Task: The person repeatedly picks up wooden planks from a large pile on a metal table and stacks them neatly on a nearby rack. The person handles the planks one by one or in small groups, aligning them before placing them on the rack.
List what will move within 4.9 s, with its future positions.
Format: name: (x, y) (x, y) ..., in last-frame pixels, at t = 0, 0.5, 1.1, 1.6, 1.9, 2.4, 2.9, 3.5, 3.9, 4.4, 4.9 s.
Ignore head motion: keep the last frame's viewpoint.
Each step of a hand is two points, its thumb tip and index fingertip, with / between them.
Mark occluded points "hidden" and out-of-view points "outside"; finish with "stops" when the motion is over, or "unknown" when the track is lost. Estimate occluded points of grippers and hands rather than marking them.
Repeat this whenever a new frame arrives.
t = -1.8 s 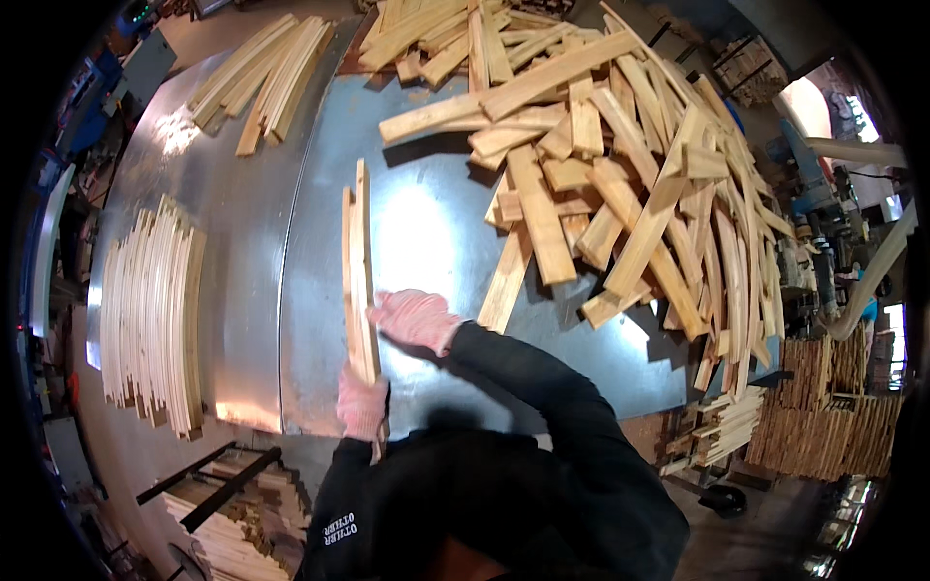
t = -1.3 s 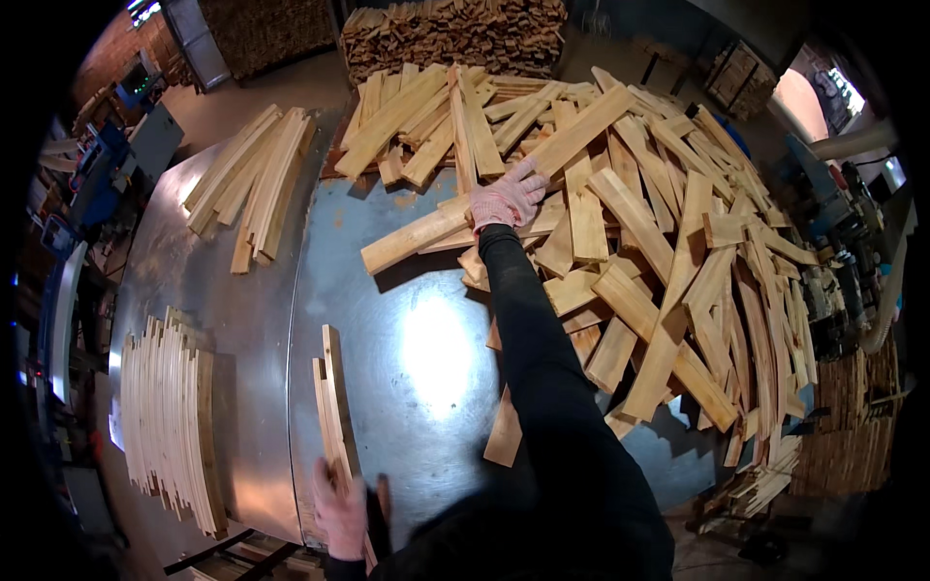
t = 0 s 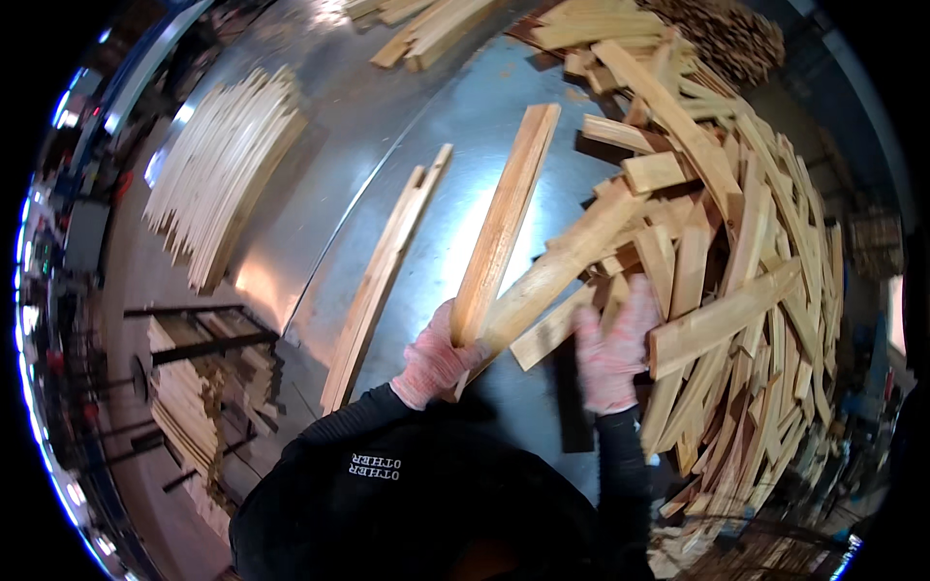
bundle of pale planks: (381, 276) (381, 276) (381, 276) (381, 276) (381, 276) (354, 286) (383, 258) (382, 274) (382, 274) (382, 274) (395, 265)
tan wooden plank: (506, 221) (294, 334) (172, 415) (171, 398) hidden hidden hidden hidden hidden hidden hidden
golden wooden plank: (559, 269) (418, 281) (428, 276) (435, 272) (438, 271) (472, 236) (398, 260) hidden hidden hidden hidden
yellowish wooden plank: hidden hidden hidden hidden hidden (543, 141) (586, 129) (407, 238) (262, 173) (224, 193) (214, 207)
long wooden plank: hidden hidden hidden hidden hidden hidden (701, 336) (707, 322) (707, 312) (511, 277) (476, 247)
left hand: (496, 349)/(474, 301) (352, 311)/(349, 282) (189, 419)/(190, 427) (186, 390)/(188, 399) (202, 367)/(206, 355) (351, 337)/(330, 287) (372, 328)/(345, 279) (417, 277)/(426, 260) (261, 245)/(253, 239) (209, 249)/(207, 243) (377, 360)/(354, 302)
right hand: (577, 308)/(637, 275) (432, 349)/(415, 326) (373, 296)/(418, 278) (354, 304)/(400, 279) (389, 327)/(439, 311) (416, 320)/(459, 302) (549, 176)/(598, 158) (654, 340)/(702, 354) (628, 393)/(682, 380) (463, 279)/(465, 276) (390, 302)/(426, 298)

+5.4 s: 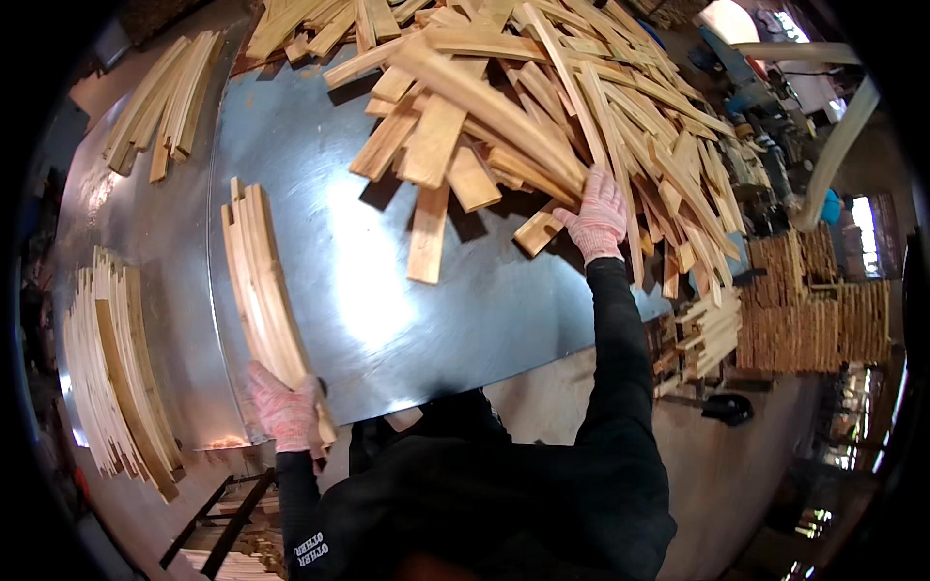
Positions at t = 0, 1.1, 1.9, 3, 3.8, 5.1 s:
bundle of pale planks: (259, 305) (281, 317) stops
pair of wooden planks: hidden (275, 77) (262, 117) (246, 362) (246, 362) hidden
small bunch of planks: hidden (590, 102) (515, 115) (356, 281) (342, 293) (212, 111)
brownish wooden plank: hidden hidden hidden (395, 270) (370, 271) (347, 227)
left hand: (305, 382)/(244, 365) (289, 155)/(256, 122) (236, 139)/(228, 113) (414, 322)/(369, 317) (368, 319)/(363, 311) (221, 142)/(203, 144)
right hand: (560, 212)/(599, 165) (592, 162)/(621, 144) (553, 187)/(572, 131) (398, 285)/(403, 285) (396, 288)/(384, 278) (392, 325)/(394, 282)

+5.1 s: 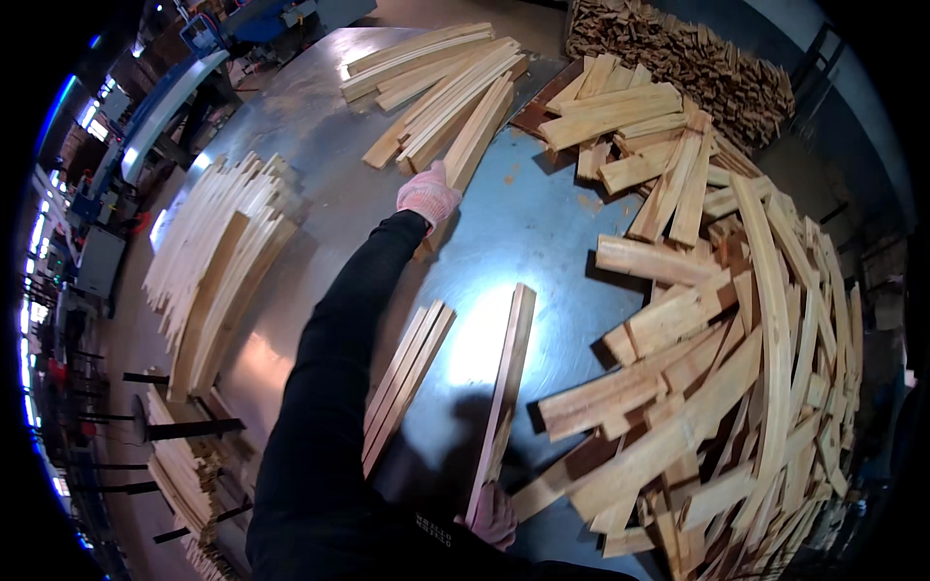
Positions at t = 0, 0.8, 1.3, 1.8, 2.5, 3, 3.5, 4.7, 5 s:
bundle of pale planks: (407, 378) (399, 404) (392, 399) (380, 430) (276, 341) (234, 336) stops
yellowish wooden plank: (203, 302) (203, 302) (203, 302) (203, 302) (203, 302) (185, 340) (154, 470) hidden hidden
pair of wooden planks: hidden (363, 388) (367, 409) hidden hidden hidden hidden hidden hidden
brownish wooden plank: (501, 399) (404, 420) (413, 427) hidden hidden hidden hidden hidden hidden
wide golden plank: (676, 433) (676, 433) (676, 433) (676, 433) (676, 433) hidden hidden (611, 534) (537, 559)
left hand: (455, 195)/(437, 177) (353, 425)/(333, 395) (383, 475)/(344, 421) (349, 466)/(378, 451) (238, 371)/(231, 359) (193, 395)/(190, 391) (176, 484)/(178, 492) (471, 517)/(491, 493) (502, 558)/(514, 537)
right hand: (457, 509)/(491, 486) (354, 514)/(378, 471) (368, 516)/(399, 482) (420, 500)/(415, 480) (266, 406)/(314, 379) (284, 390)/(313, 362) (268, 359)/(294, 346) (490, 553)/(549, 509) (680, 505)/(760, 483)

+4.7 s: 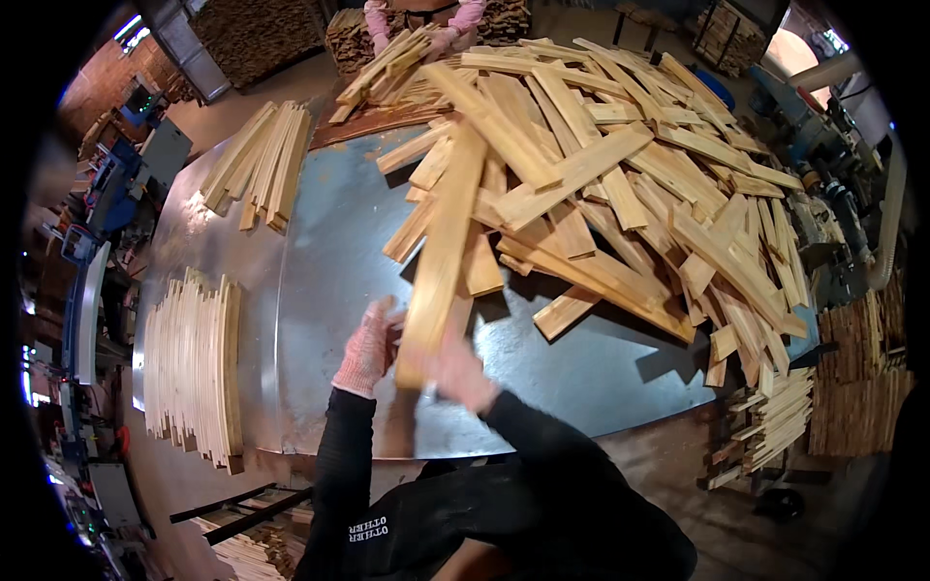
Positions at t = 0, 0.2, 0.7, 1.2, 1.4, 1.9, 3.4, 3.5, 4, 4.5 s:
wide golden plank: (443, 247) (433, 309) (385, 304) (373, 327) (371, 352) (305, 356) (317, 391) stops
light wooden plank: (494, 128) (494, 128) (408, 188) (350, 351) (355, 354) (316, 355) (326, 389) stops
smooth wooden plank: hidden hidden hidden hidden hidden (531, 196) (387, 359) (392, 368) (370, 335) (378, 373)
tan wooden plank: hidden hidden hidden hidden hidden hidden (460, 216) (444, 230) (399, 318) (388, 364)
knotted wooden plank: hidden hidden hidden hidden hidden hidden (468, 201) (451, 216) (429, 316) (424, 344)
left hand: (377, 313)/(395, 309) (433, 347)/(443, 338) (375, 290)/(384, 290) (356, 328)/(385, 320) (370, 345)/(381, 339) (334, 395)/(306, 385) (375, 381)/(411, 362) (388, 392)/(417, 373) (388, 354)/(403, 351) (386, 398)/(417, 379)
right hand: (414, 339)/(432, 290) (475, 204)/(508, 151) (471, 211)/(484, 188) (439, 371)/(437, 353) (521, 270)/(534, 239) (516, 271)/(551, 219) (530, 298)/(529, 235) (519, 307)/(510, 247) (443, 361)/(429, 341) (426, 362)/(428, 349)

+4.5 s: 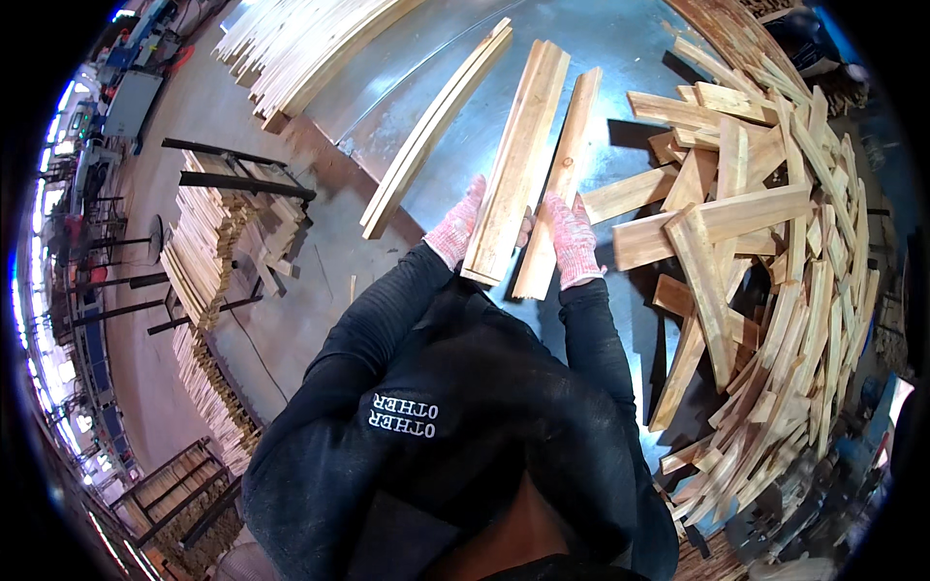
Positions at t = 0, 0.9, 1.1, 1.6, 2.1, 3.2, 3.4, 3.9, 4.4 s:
wide golden plank: (426, 121) hidden hidden (447, 100) (434, 122) hidden hidden hidden hidden
light wooden plank: (436, 126) hidden hidden (456, 103) (445, 125) hidden hidden hidden hidden
smooth wooden plank: (504, 160) outside outside hidden hidden hidden hidden hidden hidden
tan wooden plank: (522, 163) outside outside hidden hidden hidden hidden hidden hidden
knotted wooden plank: (561, 182) (562, 157) (551, 157) (506, 137) (462, 134) hidden hidden hidden hidden
pale knotted plank: hidden hidden hidden hidden hidden (493, 131) (486, 138) (459, 127) (459, 117)
orange-tinted plank: hidden hidden hidden hidden hidden (518, 176) (524, 175) (534, 171) (531, 100)
left hand: (489, 187)/(527, 201) outside outside (443, 158)/(427, 136) (454, 157)/(448, 130) (466, 218)/(443, 156) (450, 201)/(423, 155) (424, 195)/(411, 149) (473, 201)/(477, 196)
right hand: (549, 197)/(555, 188) (538, 214)/(532, 225) (532, 201)/(535, 214) (465, 174)/(491, 174) (714, 211)/(760, 226) (501, 177)/(505, 169) (521, 171)/(512, 162) (544, 146)/(530, 155) (511, 130)/(575, 110)

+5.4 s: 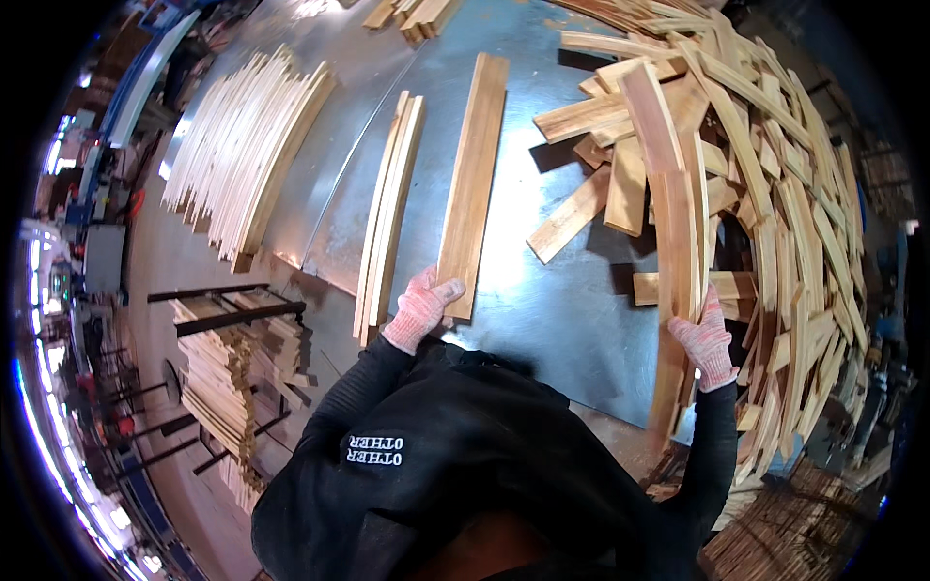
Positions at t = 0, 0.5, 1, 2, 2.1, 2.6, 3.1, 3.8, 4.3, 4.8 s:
orange-tinted plank: (472, 182) (448, 174) (449, 184) (433, 68) (438, 35) hidden hidden hidden hidden hidden
golden knotted plank: (673, 240) (466, 203) (465, 181) (465, 186) (465, 186) (465, 186) (439, 192) (430, 157) (430, 157) (437, 176)
light wooden plank: (692, 189) (481, 158) (488, 166) (494, 150) (494, 150) (494, 150) (491, 175) (489, 141) (480, 53) hidden
reddish wooden plank: (673, 305) (491, 214) (504, 217) (526, 228) (530, 212) (536, 178) (530, 195) stops
left hand: (460, 283)/(457, 272) (446, 258)/(432, 259) (456, 264)/(430, 254) (421, 134)/(408, 138) (426, 87)/(411, 94) (478, 92)/(448, 78) (439, 224)/(417, 198) (474, 234)/(479, 254) (461, 119)/(461, 112) (456, 245)/(432, 199)
right hand: (673, 314)/(691, 271) (476, 189)/(500, 180) (495, 210)/(507, 198) (535, 205)/(558, 201) (535, 208)/(556, 204) (530, 214)/(560, 198) (458, 247)/(498, 199) (499, 218)/(517, 200) (497, 178)/(526, 156) (534, 280)/(561, 263)

